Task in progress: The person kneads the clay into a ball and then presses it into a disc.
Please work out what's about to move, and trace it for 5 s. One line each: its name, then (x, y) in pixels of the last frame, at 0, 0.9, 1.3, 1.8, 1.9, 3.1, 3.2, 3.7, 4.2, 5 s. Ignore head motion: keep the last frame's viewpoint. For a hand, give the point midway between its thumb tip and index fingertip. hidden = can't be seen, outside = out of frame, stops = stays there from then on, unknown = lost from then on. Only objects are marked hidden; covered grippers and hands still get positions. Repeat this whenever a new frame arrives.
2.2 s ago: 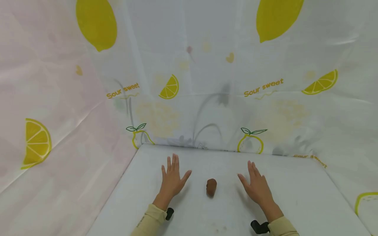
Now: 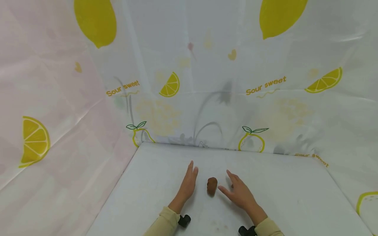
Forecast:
left hand: (191, 165) (193, 164) (195, 164) (194, 165) (193, 165) (196, 163) (197, 162) (199, 162) (199, 162) (205, 164)
right hand: (220, 179) (213, 183) (211, 188) (209, 188) (209, 187) (206, 184) (205, 184) (203, 184) (206, 180) (212, 171)

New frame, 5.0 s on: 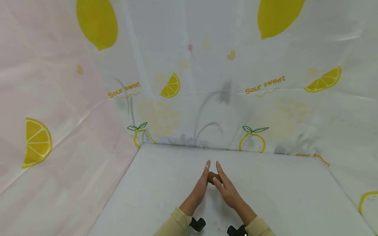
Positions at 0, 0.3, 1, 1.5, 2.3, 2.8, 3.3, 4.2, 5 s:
brown lump of clay: (213, 178) (215, 180) (209, 182) (218, 180) (213, 182) (213, 179) (221, 179) (211, 181) (221, 180)
left hand: (205, 164) (206, 165) (199, 159) (211, 165) (204, 158) (207, 162) (212, 164) (207, 159) (212, 162)
right hand: (213, 170) (213, 168) (207, 181) (220, 162) (212, 171) (210, 168) (220, 158) (205, 172) (222, 158)

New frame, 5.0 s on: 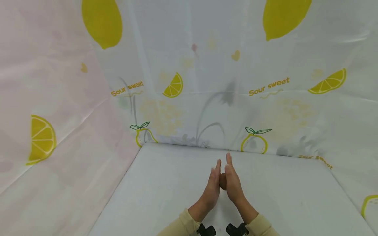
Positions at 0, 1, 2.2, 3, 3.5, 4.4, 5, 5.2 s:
brown lump of clay: (223, 182) (216, 179) (215, 182) (220, 181) (220, 181) (216, 180) (220, 181) (217, 182)
left hand: (214, 164) (208, 160) (204, 155) (211, 162) (208, 159) (204, 160) (207, 162) (204, 160)
right hand: (225, 160) (215, 168) (218, 168) (230, 158) (227, 161) (224, 158) (226, 159) (223, 163)

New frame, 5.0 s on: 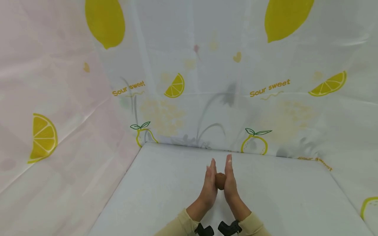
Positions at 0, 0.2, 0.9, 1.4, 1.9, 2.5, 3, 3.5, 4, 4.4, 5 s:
brown lump of clay: (220, 181) (217, 182) (215, 182) (222, 179) (217, 181) (219, 180) (223, 179) (217, 182) (223, 185) (228, 184) (219, 187)
left hand: (208, 163) (205, 160) (201, 160) (211, 162) (205, 157) (208, 158) (212, 161) (206, 156) (210, 163) (216, 165) (206, 161)
right hand: (227, 159) (224, 163) (222, 165) (230, 158) (223, 165) (228, 160) (233, 156) (224, 167) (230, 163) (234, 160) (224, 170)

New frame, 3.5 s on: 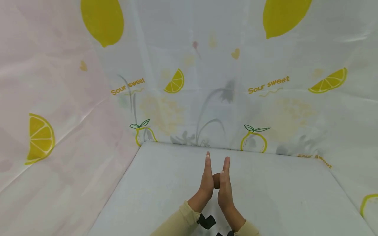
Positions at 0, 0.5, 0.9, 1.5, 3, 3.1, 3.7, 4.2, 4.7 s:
brown lump of clay: (216, 181) (222, 184) (227, 183) (218, 185) (219, 186) (218, 187) (222, 185) (225, 185) (219, 187)
left hand: (205, 155) (209, 162) (215, 164) (205, 160) (210, 161) (210, 160) (211, 163) (216, 165) (209, 159)
right hand: (223, 165) (229, 162) (233, 158) (223, 168) (224, 167) (223, 169) (230, 162) (233, 159) (225, 168)

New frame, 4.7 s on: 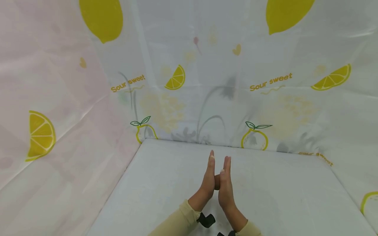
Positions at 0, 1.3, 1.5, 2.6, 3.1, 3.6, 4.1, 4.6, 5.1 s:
left hand: (209, 155) (213, 158) (211, 156) (216, 161) (208, 155) (213, 158) (210, 154) stops
right hand: (224, 163) (231, 155) (228, 158) (234, 153) (225, 162) (231, 154) (227, 161) (231, 156) (231, 157)

